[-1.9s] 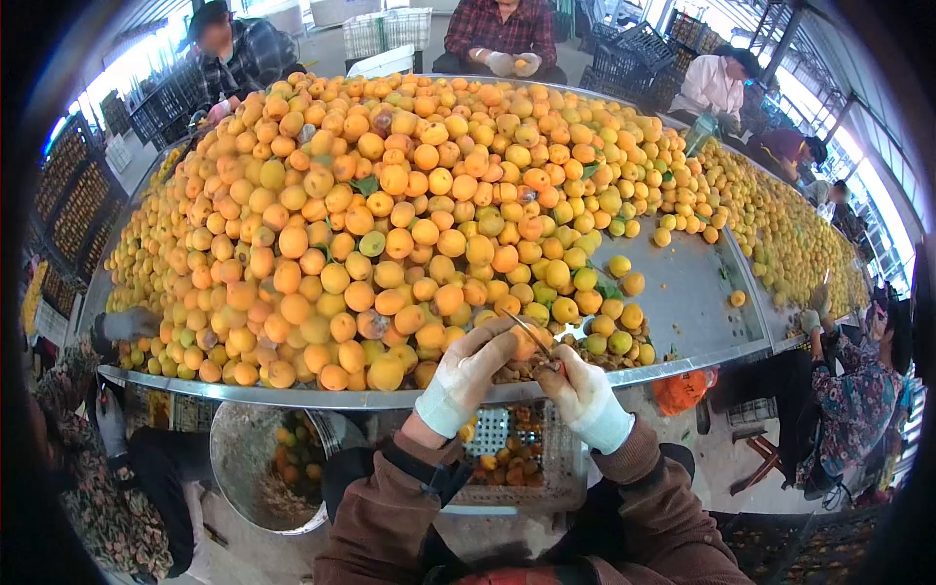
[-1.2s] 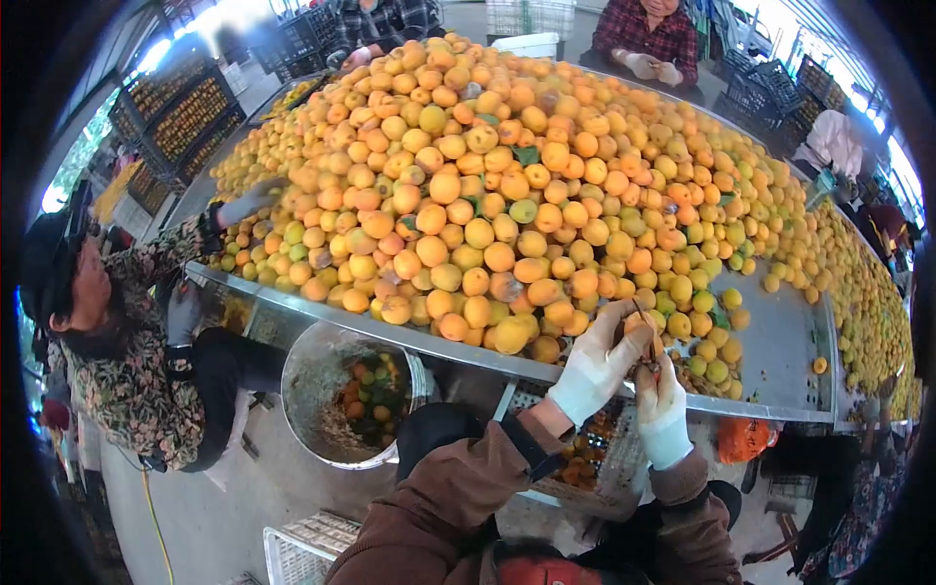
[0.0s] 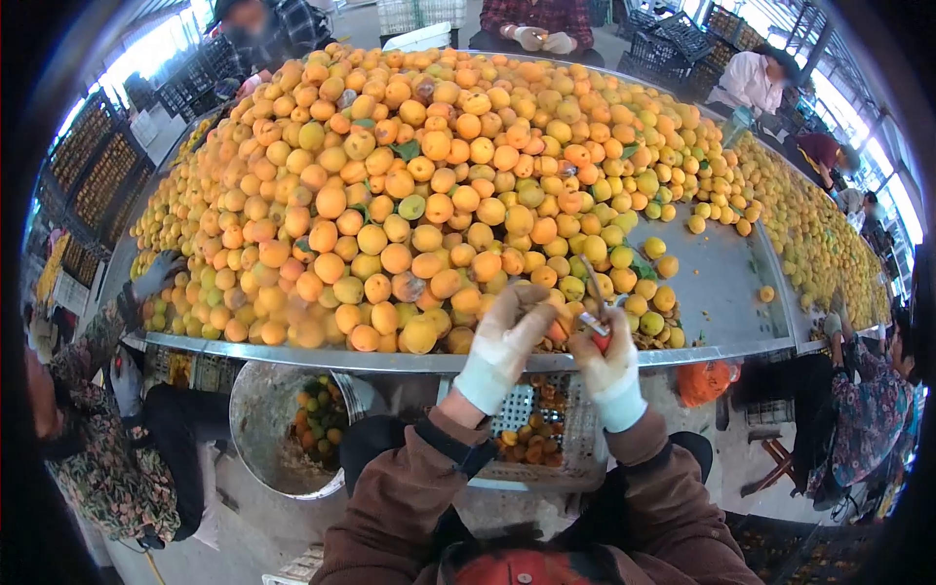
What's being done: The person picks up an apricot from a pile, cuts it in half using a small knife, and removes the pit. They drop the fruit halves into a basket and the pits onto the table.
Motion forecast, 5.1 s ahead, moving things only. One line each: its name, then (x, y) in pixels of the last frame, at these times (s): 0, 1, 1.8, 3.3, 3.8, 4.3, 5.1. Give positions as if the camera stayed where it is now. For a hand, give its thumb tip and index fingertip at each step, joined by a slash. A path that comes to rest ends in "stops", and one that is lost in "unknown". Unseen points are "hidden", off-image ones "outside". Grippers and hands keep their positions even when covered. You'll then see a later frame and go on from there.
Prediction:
small knife with red handle: (595, 304) (624, 292) (617, 299) (625, 280) (590, 295) (587, 310) (563, 323)
orange apricot: (557, 325) (576, 335) (577, 337) hidden hidden hidden hidden
yellow-orange apricot: hidden hidden hidden (604, 283) (556, 315) (569, 325) (544, 301)
left hand: (545, 309)/(548, 295) (555, 341)/(567, 311) (565, 340)/(579, 316) (560, 328)/(558, 313) (545, 309)/(563, 297) (560, 309)/(572, 305) (528, 287)/(546, 275)
right hand: (571, 339)/(588, 313) (612, 308)/(599, 326) (590, 334)/(586, 322) (601, 292)/(622, 285) (600, 334)/(586, 336) (588, 342)/(582, 339) (567, 354)/(564, 353)

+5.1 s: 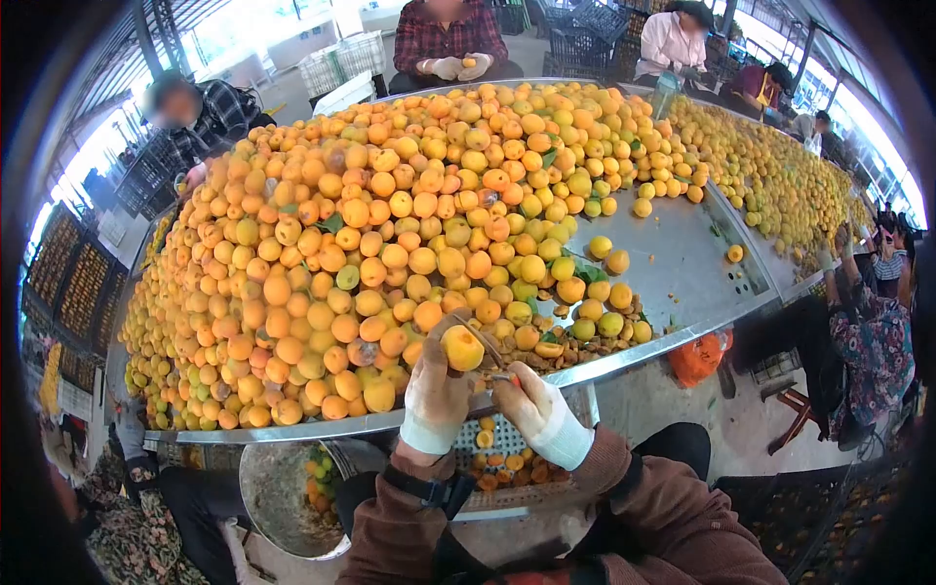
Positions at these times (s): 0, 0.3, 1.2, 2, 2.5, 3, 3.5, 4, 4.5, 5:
small knife with red handle: (494, 360) (498, 378) (481, 370) (505, 362) (539, 329) (526, 315) (534, 308) (533, 324) (536, 264) (510, 321)
yellow-orange apricot: (462, 347) (475, 356) (465, 352) (505, 376) (474, 357) (503, 358) (508, 359) (518, 374) hidden hidden
yellow-green apricot: hidden hidden hidden hidden hidden hidden hidden hidden (525, 274) (486, 355)
left hand: (433, 342)/(466, 318) (441, 349)/(482, 327) (465, 361)/(456, 331) (489, 400)/(501, 366) (476, 372)/(474, 349) (490, 366)/(497, 331) (497, 365)/(501, 330) (484, 350)/(485, 334) (499, 365)/(489, 344) (470, 382)/(473, 341)
right hand: (503, 389)/(503, 388) (494, 395)/(498, 393) (483, 401)/(491, 377) (487, 400)/(494, 344) (524, 360)/(518, 340) (513, 349)/(513, 341) (520, 349)/(515, 346) (509, 351)/(506, 340) (523, 281)/(543, 256) (517, 372)/(513, 354)

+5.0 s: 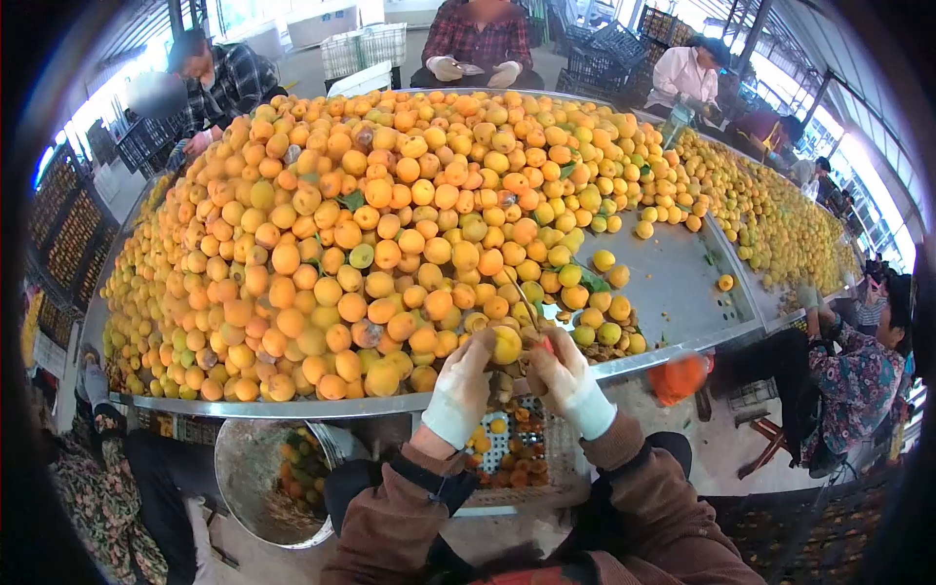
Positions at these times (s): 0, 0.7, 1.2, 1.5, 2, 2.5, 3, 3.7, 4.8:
small knife with red handle: (531, 314) (529, 361) (525, 356) (519, 369) (517, 360) (517, 367) (551, 340) (590, 303) (663, 328)
yellow-green apricot: (503, 345) (514, 353) (517, 346) (498, 338) (503, 336) (500, 341) (509, 352) (550, 377) (545, 383)
left hand: (485, 370)/(493, 331) (491, 336)/(518, 342) (522, 347)/(491, 310) (493, 341)/(492, 324) (513, 344)/(499, 314) (501, 346)/(503, 333) (499, 366)/(493, 338) (526, 400)/(529, 373) (529, 383)/(548, 370)
right hand: (533, 364)/(530, 346) (539, 398)/(542, 389) (530, 387)/(528, 381) (515, 386)/(519, 373) (520, 386)/(517, 377) (512, 380)/(520, 373) (532, 363)/(547, 358) (562, 341)/(555, 335) (633, 319)/(627, 346)

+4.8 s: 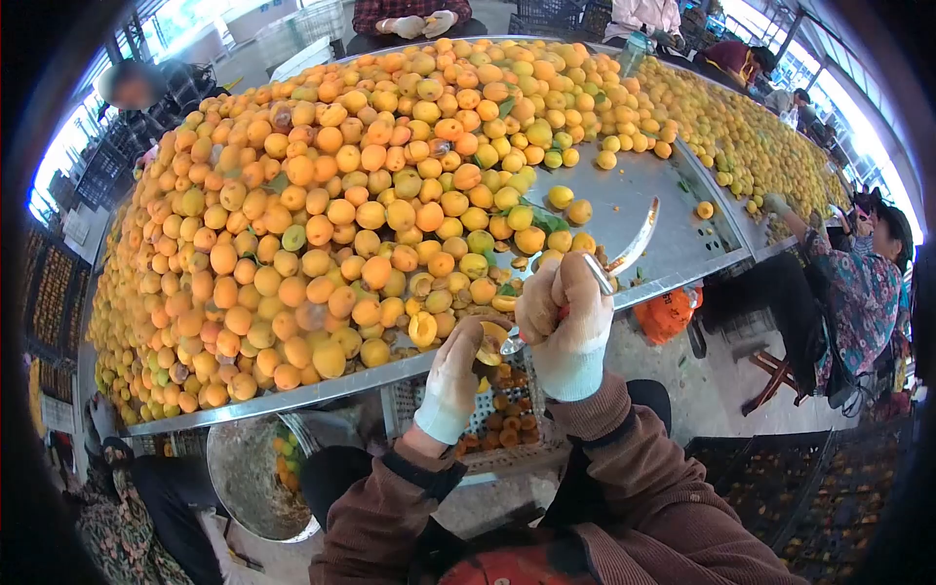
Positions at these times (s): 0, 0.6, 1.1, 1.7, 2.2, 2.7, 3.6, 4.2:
small knife with red handle: (611, 268) (554, 326) (492, 313) (452, 315) (452, 303) (487, 304) (455, 288) (478, 298)
yellow-green apricot: (490, 344) (471, 345) hidden hidden hidden hidden hidden hidden
apricot half: (423, 329) (423, 329) (423, 329) (423, 329) (423, 329) (532, 318) hidden hidden
yellow apricot: hidden hidden hidden hidden hidden hidden (410, 297) (435, 303)
left hand: (473, 346)/(491, 329) (451, 327)/(468, 326) (458, 328)/(471, 321) (427, 302)/(429, 287) (522, 420)/(509, 401) (414, 356)/(399, 344) (420, 324)/(396, 283) (450, 327)/(427, 274)
right hand: (569, 260)/(567, 293) (496, 308)/(499, 303) (534, 252)/(534, 290) (436, 318)/(444, 299) (428, 321)/(446, 295) (468, 321)/(481, 305) (458, 322)/(453, 321) (483, 333)/(480, 327)

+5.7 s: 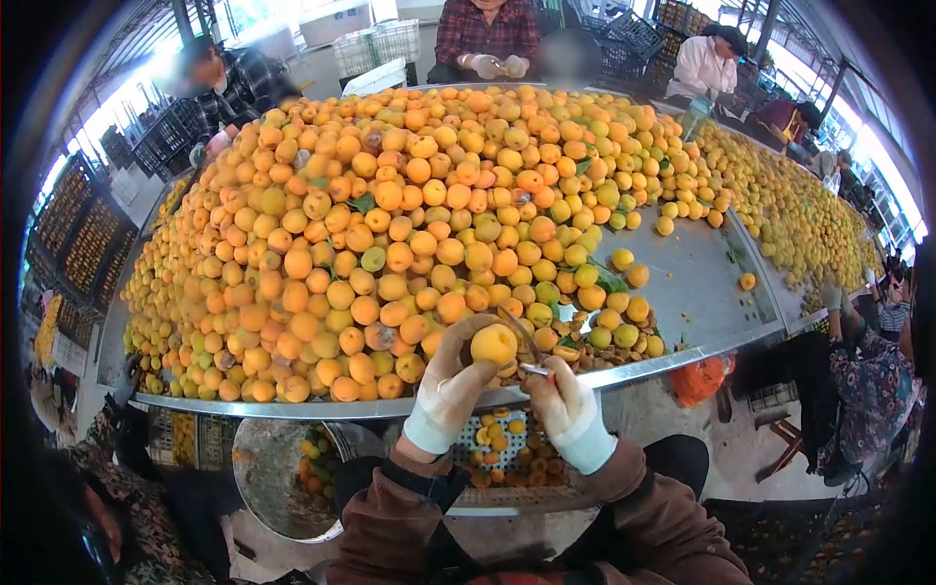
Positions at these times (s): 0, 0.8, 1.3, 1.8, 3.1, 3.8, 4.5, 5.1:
small knife with red handle: (528, 351) (526, 381) (521, 382) (519, 371) (573, 333) (555, 361) (532, 379) (619, 332)
yellow apricot: (494, 347) (512, 364) (501, 354) (496, 350) (541, 385) (524, 392) (515, 384) (508, 377)
left hand: (495, 368)/(489, 320) (505, 385)/(513, 337) (490, 361)/(497, 342) (503, 360)/(495, 327) (536, 388)/(536, 377) (512, 380)/(527, 378) (522, 374)/(535, 371) (490, 353)/(519, 366)
right hand: (533, 384)/(538, 376) (523, 413)/(529, 396) (512, 394)/(525, 383) (514, 401)/(511, 384) (552, 365)/(559, 361) (539, 375)/(544, 369) (514, 374)/(523, 366) (588, 334)/(584, 363)

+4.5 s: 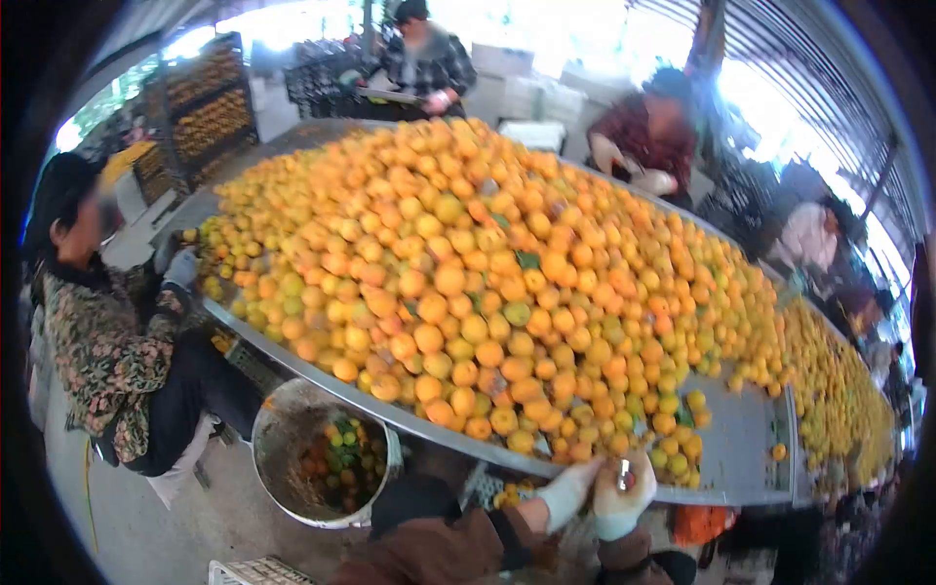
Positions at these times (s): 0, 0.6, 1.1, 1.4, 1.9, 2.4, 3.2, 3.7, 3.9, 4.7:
small knife with red handle: (624, 471) (707, 456) (719, 480) (673, 453) (620, 465) (691, 418) (632, 445) (625, 443) (620, 447) (600, 451)
yellow apricot: (602, 470) (600, 463) (610, 491) (610, 496) hidden hidden hidden hidden hidden hidden
small orange apricot: hidden hidden hidden hidden hidden hidden (592, 417) (619, 432) (620, 435) (606, 433)
left hand: (599, 464)/(607, 465) (598, 438)/(610, 457) (610, 457)/(617, 472) (621, 468)/(627, 474) (598, 435)/(612, 437) (618, 498)/(612, 477) (585, 423)/(588, 402) (615, 441)/(622, 417) (619, 445)/(620, 420) (593, 429)/(603, 424)
right hand: (611, 462)/(622, 459) (685, 451)/(673, 472) (690, 449)/(689, 473) (682, 426)/(678, 452) (610, 462)/(624, 447) (670, 421)/(668, 422) (614, 471)/(613, 464) (612, 475)/(616, 463) (606, 479)/(610, 468) (591, 480)/(595, 468)

